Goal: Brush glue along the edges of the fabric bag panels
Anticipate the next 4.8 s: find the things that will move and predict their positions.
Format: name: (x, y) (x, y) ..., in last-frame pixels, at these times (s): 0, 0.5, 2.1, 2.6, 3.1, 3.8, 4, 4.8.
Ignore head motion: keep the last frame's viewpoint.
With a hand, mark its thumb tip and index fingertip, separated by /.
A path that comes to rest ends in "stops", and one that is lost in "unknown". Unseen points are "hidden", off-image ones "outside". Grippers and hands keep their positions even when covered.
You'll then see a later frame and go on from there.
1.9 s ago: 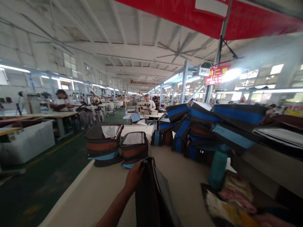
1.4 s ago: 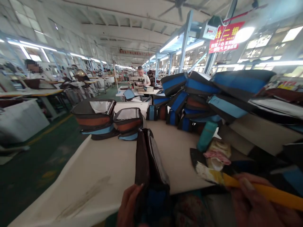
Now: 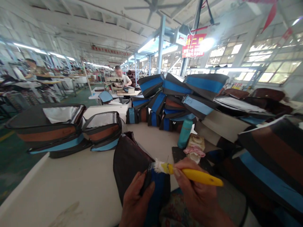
yellow-handled glue brush: (188, 173) (197, 166) (153, 192) (176, 203) (189, 190) (203, 193) (188, 189) (208, 192)
right hand: (180, 168)/(176, 169) (188, 165)/(186, 167) (158, 201)/(153, 205) (169, 199)/(163, 195) (182, 183)/(177, 183) (187, 186)/(182, 184) (183, 187)/(178, 186) (194, 187)/(192, 187)

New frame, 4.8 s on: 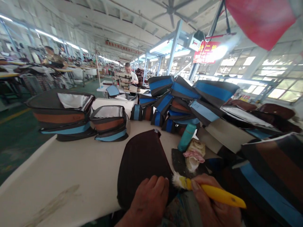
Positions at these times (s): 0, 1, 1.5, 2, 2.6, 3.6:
yellow-handled glue brush: (208, 190) (184, 195) (228, 186) (188, 179) (178, 178) (171, 153)
dark fabric bag with royal blue stripe: (144, 167) (144, 169) (149, 167) (141, 166) (147, 164) (152, 172)
left hand: (162, 189)/(168, 184) (165, 192)/(168, 193) (141, 167)/(143, 160) (111, 171)/(106, 168) (136, 169)/(139, 162) (146, 175)/(149, 165)
right hand: (194, 184)/(192, 184) (182, 191)/(178, 191) (215, 181)/(213, 178) (191, 173)/(187, 174) (181, 169)/(181, 176) (172, 148)/(169, 153)

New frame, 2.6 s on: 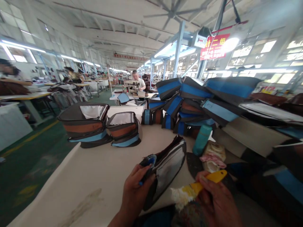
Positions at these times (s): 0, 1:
yellow-handled glue brush: (199, 186) (188, 159)
dark fabric bag with royal blue stripe: (163, 170) (170, 179)
left hand: (153, 175)/(155, 168) (164, 181)/(166, 171)
right hand: (201, 176)/(201, 184) (189, 154)/(186, 159)

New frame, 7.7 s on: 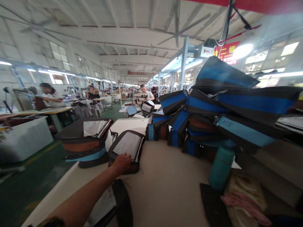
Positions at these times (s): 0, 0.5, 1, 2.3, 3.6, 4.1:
dark fabric bag with brown and light blue stripes: (127, 149) (117, 145) (187, 217) (187, 214) (190, 219) outside
left hand: (134, 166)/(133, 161) (121, 128)/(116, 133) (175, 212)/(173, 222) outside outside outside

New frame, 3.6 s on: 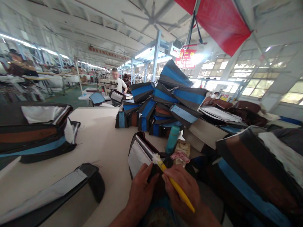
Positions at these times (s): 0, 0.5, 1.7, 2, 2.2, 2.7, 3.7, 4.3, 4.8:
yellow-handled glue brush: (173, 182) (187, 177) (210, 185) (188, 178) (195, 172) (181, 167) (163, 180) (165, 167) (163, 164)
dark fabric bag with brown and light blue stripes: (144, 164) (148, 168) (149, 167) (151, 170) (152, 172) (151, 174) (139, 175) (134, 178) (139, 186)
left hand: (158, 174)/(160, 169) (159, 177)/(162, 171) (155, 180)/(159, 173) (165, 190)/(168, 186) (167, 195)/(170, 191) (169, 203)/(170, 200) (123, 179)/(118, 185) (128, 182)/(133, 175) (132, 179)/(137, 175)
right hand: (172, 180)/(168, 175) (177, 175)/(174, 171) (196, 178)/(196, 174) (185, 178)/(184, 182) (185, 171)/(185, 176) (177, 170)/(179, 175) (168, 171)/(168, 175) (169, 162)/(169, 165) (155, 165)/(150, 165)

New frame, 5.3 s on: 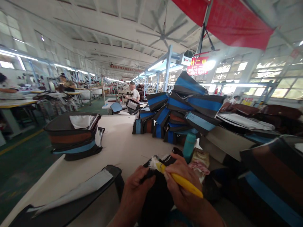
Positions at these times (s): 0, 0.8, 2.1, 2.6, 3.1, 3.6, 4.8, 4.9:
yellow-handled glue brush: (176, 178) (270, 206) (199, 185) (205, 189) (205, 186) (209, 194) (222, 178) (229, 180)
dark fabric bag with brown and light blue stripes: (157, 186) (155, 164) (160, 180) (160, 183) (160, 183) (157, 179) (160, 184) (163, 184)
left hand: (155, 176)/(158, 172) (150, 143)/(152, 146) (169, 191)/(171, 189) (166, 192)/(167, 181) (165, 191)/(167, 185) (172, 196)/(175, 196) (156, 183)/(160, 181) (150, 176)/(152, 175)
right hand: (175, 173)/(170, 171) (261, 197)/(259, 198) (192, 182)/(188, 180) (197, 181)/(194, 180) (196, 182)/(192, 178) (196, 190)/(192, 190) (208, 174)/(206, 172) (217, 174)/(217, 174)

